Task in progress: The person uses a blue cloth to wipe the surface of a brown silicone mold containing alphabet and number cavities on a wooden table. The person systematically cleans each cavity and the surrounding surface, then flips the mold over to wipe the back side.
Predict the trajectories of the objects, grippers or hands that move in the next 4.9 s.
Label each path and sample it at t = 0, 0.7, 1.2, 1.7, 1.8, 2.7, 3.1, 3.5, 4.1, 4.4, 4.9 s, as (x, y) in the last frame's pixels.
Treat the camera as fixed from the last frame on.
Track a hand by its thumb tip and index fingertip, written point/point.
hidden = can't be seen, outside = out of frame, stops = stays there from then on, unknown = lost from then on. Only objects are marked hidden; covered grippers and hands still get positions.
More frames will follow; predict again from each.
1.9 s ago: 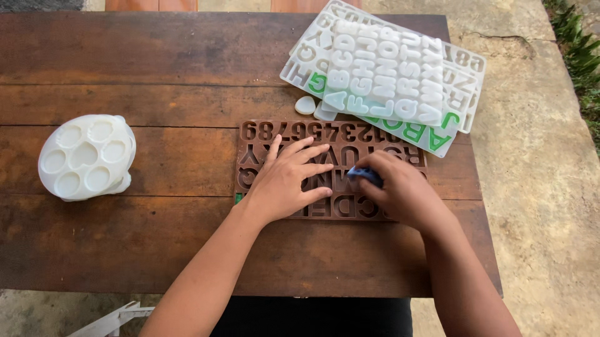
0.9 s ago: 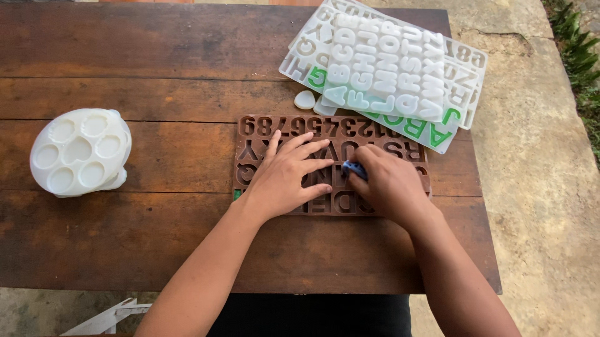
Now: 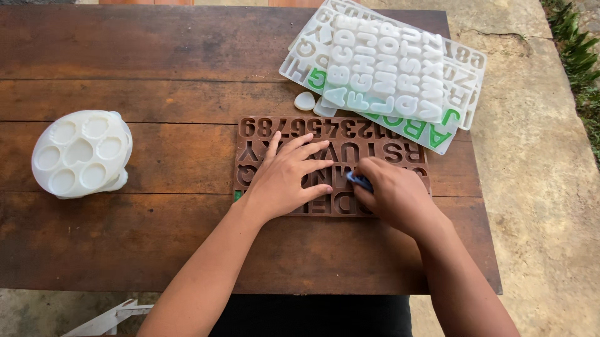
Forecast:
blue cloth: (359, 180) (365, 173) (363, 174) (357, 175) (358, 175) (364, 181) (365, 180) (365, 180) (364, 183) (399, 157) (374, 169)
left hand: (331, 190)/(330, 164) (331, 190)/(330, 165) (332, 190)/(331, 164) (332, 191)/(331, 165) (332, 191)/(331, 166) (332, 190)/(331, 166) (331, 188)/(330, 166) (331, 187)/(331, 165) (331, 186)/(331, 166) (333, 194)/(331, 167) (351, 208)/(347, 175)
right hand: (356, 191)/(360, 178) (358, 181)/(360, 168) (358, 183)/(358, 171) (354, 183)/(355, 171) (355, 183)/(355, 171) (357, 187)/(360, 177) (356, 187)/(359, 177) (355, 186)/(358, 176) (356, 190)/(359, 176) (387, 164)/(388, 148) (372, 176)/(372, 164)

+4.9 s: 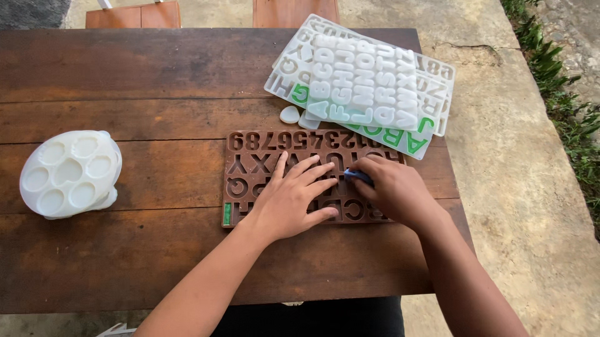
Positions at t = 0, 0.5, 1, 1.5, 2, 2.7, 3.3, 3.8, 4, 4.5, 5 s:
blue cloth: (357, 176) (352, 177) (361, 180) (365, 195) (394, 182) (356, 187) (363, 184) (371, 192) (368, 191) (363, 200) (370, 184)
brown silicone alphabet mold: (316, 178) (315, 177) (315, 178) (315, 180) (298, 192) (292, 193) stops
left hand: (337, 214)/(332, 183) (334, 214)/(332, 183) (334, 214)/(330, 184) (334, 215)/(332, 184) (333, 214)/(311, 195) (343, 219)/(338, 187) stops
right hand: (355, 182)/(354, 171) (357, 190)/(359, 182) (373, 184)/(370, 180) (370, 202)/(368, 194) (388, 189)/(386, 174) (353, 196)/(358, 187) (359, 189)/(360, 179) (369, 198)/(366, 187) (365, 198)/(365, 187) (360, 208)/(362, 196) (368, 191)/(371, 178)

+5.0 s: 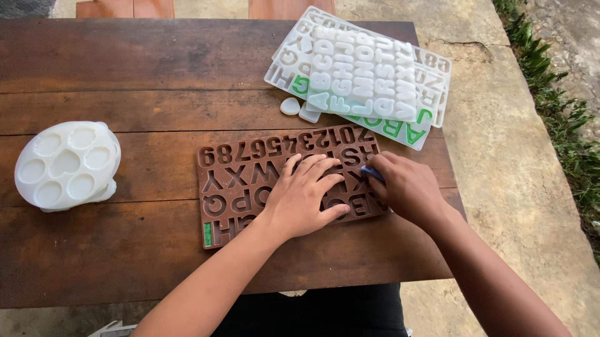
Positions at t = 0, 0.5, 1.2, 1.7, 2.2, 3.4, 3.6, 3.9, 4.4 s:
blue cloth: (371, 173) (374, 183) (384, 175) (384, 173) (386, 172) (377, 199) (376, 205) (388, 211) (394, 216)
right hand: (369, 180)/(372, 168) (371, 189)/(369, 179) (382, 183)/(377, 169) (385, 181)/(383, 174) (385, 177)/(386, 167) (377, 212)/(376, 197) (382, 217)/(380, 208) (386, 218)/(386, 208) (392, 223)/(388, 212)

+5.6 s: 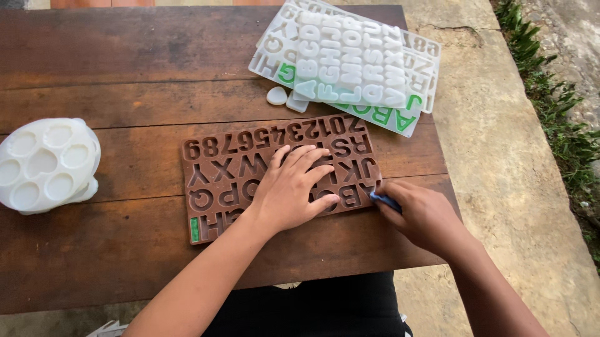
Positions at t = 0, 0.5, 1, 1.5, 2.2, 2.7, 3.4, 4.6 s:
blue cloth: (383, 199) (385, 190) (356, 191) (359, 192) (365, 189) (365, 189) (365, 188) (350, 189)
right hand: (380, 206)/(379, 197) (383, 196)/(382, 186) (362, 202)/(360, 191) (362, 204)/(361, 193) (356, 190)/(359, 181) (357, 189)/(359, 180) (356, 189)/(358, 180) (345, 198)/(350, 188)

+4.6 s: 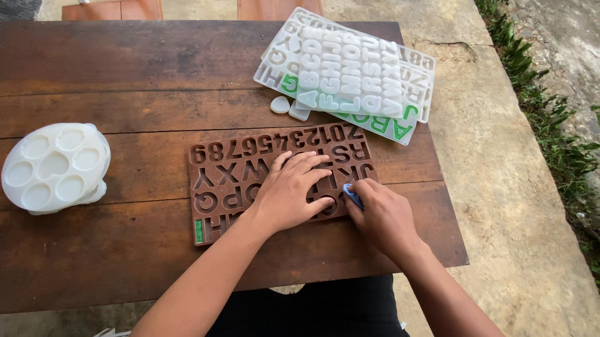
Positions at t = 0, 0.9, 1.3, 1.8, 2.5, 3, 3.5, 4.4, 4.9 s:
blue cloth: (352, 194) (346, 198) (342, 198) (351, 206) (346, 203) (350, 205) (326, 201) (337, 203) (333, 216)
left hand: (329, 203)/(328, 176) (330, 202)/(329, 175) (331, 201)/(329, 176) (332, 204)/(330, 179) (331, 203)/(330, 177) (324, 187)/(330, 174) (305, 183)/(301, 156) (317, 198)/(301, 158) (315, 198)/(298, 159)
right hand: (347, 203)/(351, 193) (348, 207)/(348, 200) (352, 208)/(348, 203) (369, 217)/(358, 212) (360, 216)/(349, 212) (362, 217)/(352, 208) (328, 213)/(325, 201) (335, 207)/(338, 205) (329, 221)/(328, 218)

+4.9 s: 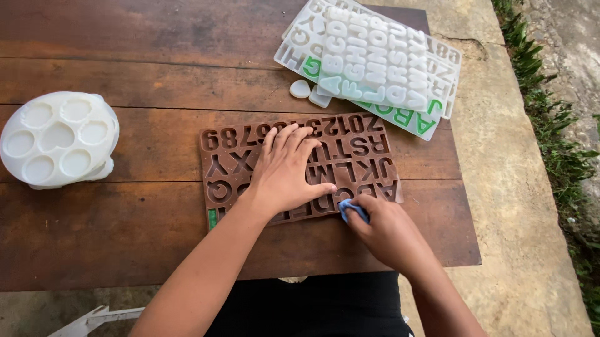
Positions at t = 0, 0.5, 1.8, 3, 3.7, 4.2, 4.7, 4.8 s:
blue cloth: (352, 210) (386, 186) (368, 176) (325, 195) (316, 201) (314, 211) (325, 192) (325, 197)
left hand: (333, 189)/(318, 148) (333, 160)/(320, 140) (304, 141)/(297, 131) (312, 184)/(305, 144) stops
right hand: (348, 214)/(346, 211) (386, 189)/(379, 183) (366, 178)/(362, 173) (325, 205)/(325, 195) (329, 207)/(327, 207) (328, 221)/(322, 221) (336, 202)/(334, 200) (334, 207)/(332, 206)

